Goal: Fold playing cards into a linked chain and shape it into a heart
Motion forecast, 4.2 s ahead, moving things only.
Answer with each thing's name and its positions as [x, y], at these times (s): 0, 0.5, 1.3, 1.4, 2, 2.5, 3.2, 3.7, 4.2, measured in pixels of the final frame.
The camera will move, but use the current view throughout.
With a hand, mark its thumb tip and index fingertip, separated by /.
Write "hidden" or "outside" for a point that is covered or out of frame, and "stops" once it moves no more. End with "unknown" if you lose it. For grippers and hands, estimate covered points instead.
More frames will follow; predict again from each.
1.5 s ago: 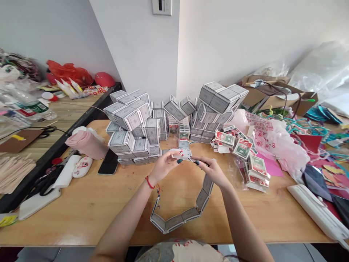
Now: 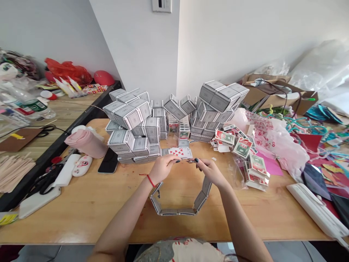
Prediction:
linked chain of folded playing cards: [183, 190] [184, 191] [185, 193] [185, 193] [185, 195] [185, 197] [183, 201] stops
left hand: [176, 161]/[182, 161] [172, 163]/[182, 163] [177, 164]/[187, 164] [180, 164]/[187, 164] [182, 164]/[184, 167] [182, 163]/[182, 167] [185, 166]/[191, 157] [185, 167]/[187, 169] [185, 166]/[187, 168]
right hand: [197, 161]/[190, 164] [197, 162]/[192, 167] [195, 162]/[189, 167] [195, 161]/[189, 167] [194, 161]/[189, 169] [192, 165]/[188, 168] [192, 168]/[186, 168] [191, 169]/[186, 170] [191, 168]/[188, 172]

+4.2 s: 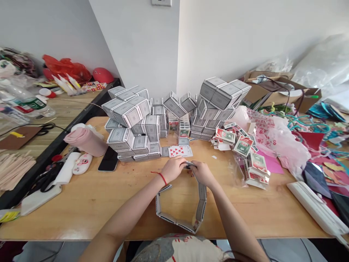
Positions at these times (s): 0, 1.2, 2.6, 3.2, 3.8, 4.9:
linked chain of folded playing cards: [182, 199] [184, 187] [186, 168] [186, 166] [186, 166] [184, 172]
left hand: [185, 164]/[187, 166] [169, 166]/[170, 169] [179, 180]/[176, 177] [178, 176]/[177, 176] [180, 176]/[180, 178] [183, 185]/[186, 179]
right hand: [191, 166]/[188, 170] [196, 164]/[191, 161] [200, 172]/[197, 174] [200, 169]/[197, 173] [199, 169]/[196, 172] [198, 177]/[195, 174]

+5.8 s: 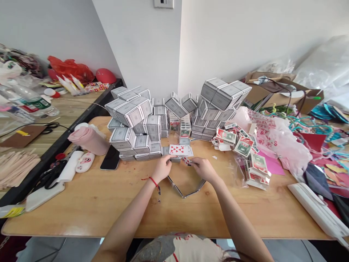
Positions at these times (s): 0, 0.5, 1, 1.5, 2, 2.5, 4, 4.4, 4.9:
left hand: [170, 162]/[177, 158] [169, 160]/[175, 158] [168, 160]/[174, 158] [169, 160]/[174, 159] [170, 161]/[175, 160] [171, 161]/[177, 161] [169, 159]/[178, 164] [184, 170]/[184, 169] [188, 173]/[185, 174]
right hand: [192, 164]/[188, 165] [190, 166]/[186, 168] [191, 166]/[188, 170] [189, 167]/[186, 171] [190, 168]/[184, 172] [187, 168]/[184, 171] [200, 163]/[190, 162] [193, 165]/[191, 163] [193, 165]/[190, 164]

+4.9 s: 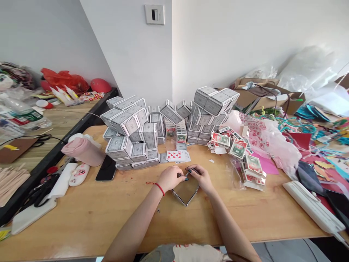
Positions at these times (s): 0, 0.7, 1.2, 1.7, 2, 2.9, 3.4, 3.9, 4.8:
flat red hearts playing card: [174, 156] [174, 156] [174, 156] [175, 156] [176, 157] [192, 148] [194, 147] [191, 151] [190, 154]
folded grey-backed playing card: [181, 146] [181, 146] [181, 146] [181, 146] [181, 146] [179, 150] [178, 152] stops
left hand: [186, 178]/[184, 180] [186, 179]/[184, 181] [178, 165]/[184, 169] [178, 163]/[181, 160] [175, 163]/[181, 160] [181, 149]/[183, 147] [178, 152]/[177, 152] [177, 151]/[176, 148] [177, 151]/[176, 149]
right hand: [191, 170]/[188, 169] [195, 169]/[188, 170] [204, 167]/[193, 163] [201, 165]/[196, 165] [197, 157]/[194, 156] [199, 149]/[199, 148] [202, 149]/[201, 150] [196, 154]/[200, 148] [195, 155]/[198, 152]

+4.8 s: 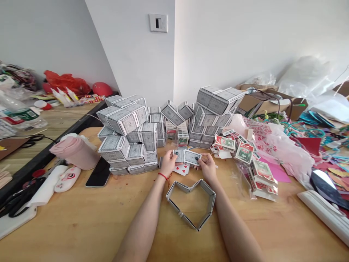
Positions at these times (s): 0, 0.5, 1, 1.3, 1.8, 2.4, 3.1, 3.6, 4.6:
flat red hearts playing card: [192, 158] [191, 160] [191, 161] [191, 161] [190, 162] [183, 157] [182, 155] stops
left hand: [178, 154]/[178, 152] [178, 154]/[176, 155] [180, 155]/[178, 156] [181, 156]/[179, 156] [186, 158]/[183, 157] [175, 152]/[174, 152] [173, 151]/[173, 151] [169, 150]/[171, 150] [169, 151]/[170, 150]
right hand: [198, 159]/[201, 156] [197, 160]/[201, 159] [197, 160]/[200, 160] [196, 161]/[195, 158] [195, 161]/[194, 162] [187, 157]/[184, 150] [191, 155]/[191, 154] [197, 155]/[196, 155] [196, 156]/[195, 156]

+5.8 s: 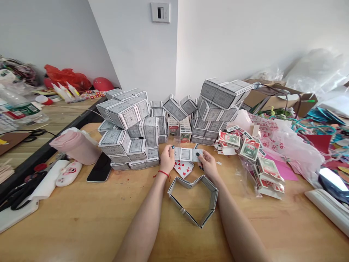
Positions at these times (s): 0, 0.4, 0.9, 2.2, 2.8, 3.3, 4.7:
left hand: [172, 148]/[174, 148] [172, 148]/[174, 148] [177, 150]/[176, 148] [179, 151]/[179, 148] [179, 152]/[179, 150] stops

